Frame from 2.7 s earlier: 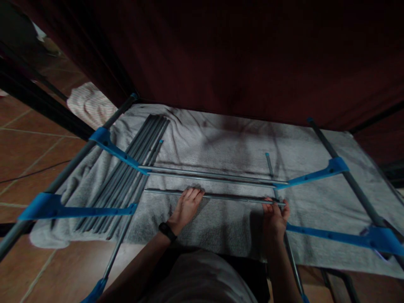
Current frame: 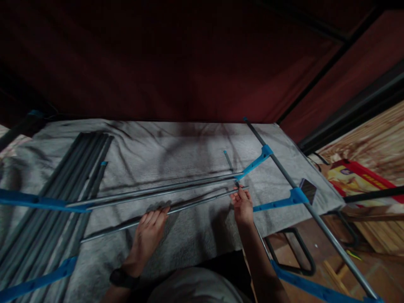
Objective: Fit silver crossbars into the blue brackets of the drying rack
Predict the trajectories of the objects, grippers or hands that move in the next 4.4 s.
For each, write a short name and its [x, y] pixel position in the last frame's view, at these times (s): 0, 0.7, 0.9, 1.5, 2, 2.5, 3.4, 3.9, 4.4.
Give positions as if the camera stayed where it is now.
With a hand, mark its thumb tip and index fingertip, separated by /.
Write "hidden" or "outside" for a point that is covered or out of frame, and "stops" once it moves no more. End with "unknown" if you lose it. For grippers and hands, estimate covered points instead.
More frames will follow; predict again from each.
silver metal crossbar: [174, 210] [177, 207] [176, 205] [177, 201] [176, 196] [172, 191] [171, 188] [170, 184] [170, 183]
left hand: [165, 216]/[170, 209] [165, 216]/[166, 213] [165, 215]/[166, 213] [166, 211]/[166, 208] [163, 206]/[164, 201] [159, 201]/[164, 192] [158, 195]/[166, 189] [157, 190]/[166, 185] [155, 191]/[164, 184]
right hand: [239, 188]/[242, 191] [241, 175]/[243, 182] [241, 172]/[242, 177] [243, 168]/[243, 172] [244, 167]/[245, 170] [256, 175]/[259, 175] unknown

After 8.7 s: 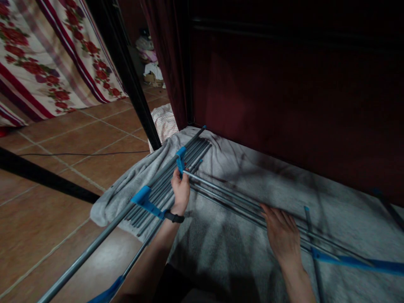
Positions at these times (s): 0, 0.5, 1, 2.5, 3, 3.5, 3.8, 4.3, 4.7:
silver metal crossbar: [258, 205] [251, 205] [246, 203] [259, 204] [261, 205] [260, 204] [298, 216] stops
right hand: [265, 216]/[260, 206] [243, 207]/[240, 198] [243, 205]/[238, 198] [355, 274]/[388, 277] [357, 267]/[393, 267] [354, 265]/[378, 261] [323, 261]/[324, 250] unknown

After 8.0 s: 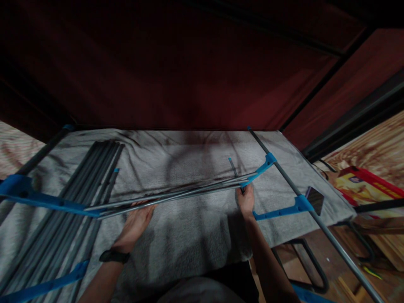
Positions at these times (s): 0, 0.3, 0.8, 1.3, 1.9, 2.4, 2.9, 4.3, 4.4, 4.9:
silver metal crossbar: [183, 193] [183, 193] [183, 193] [183, 193] [183, 193] [183, 193] [172, 201] [199, 224] [200, 223] [195, 220]
left hand: [154, 207]/[161, 206] [155, 207]/[161, 207] [155, 207]/[159, 209] [157, 204]/[159, 205] [159, 205]/[161, 206] [161, 206]/[165, 202] [158, 211]/[158, 196] [175, 250]/[176, 264] [168, 255]/[170, 270] [96, 238]/[77, 244]
right hand: [239, 189]/[241, 187] [240, 189]/[241, 188] [240, 189]/[241, 188] [240, 189]/[241, 188] [241, 189]/[241, 188] [240, 191]/[241, 189] [239, 192]/[243, 190] [238, 221]/[229, 217] [237, 220]/[228, 218] [239, 206]/[239, 196]

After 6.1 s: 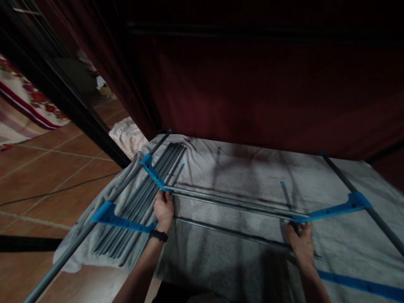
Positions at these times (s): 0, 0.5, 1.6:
silver metal crossbar: [234, 233] [232, 233] [233, 210]
left hand: [168, 192]/[168, 189] [200, 228]/[209, 223] [197, 214]/[203, 210]
right hand: [287, 223]/[299, 219] [280, 241]/[283, 229] [311, 211]/[308, 211]

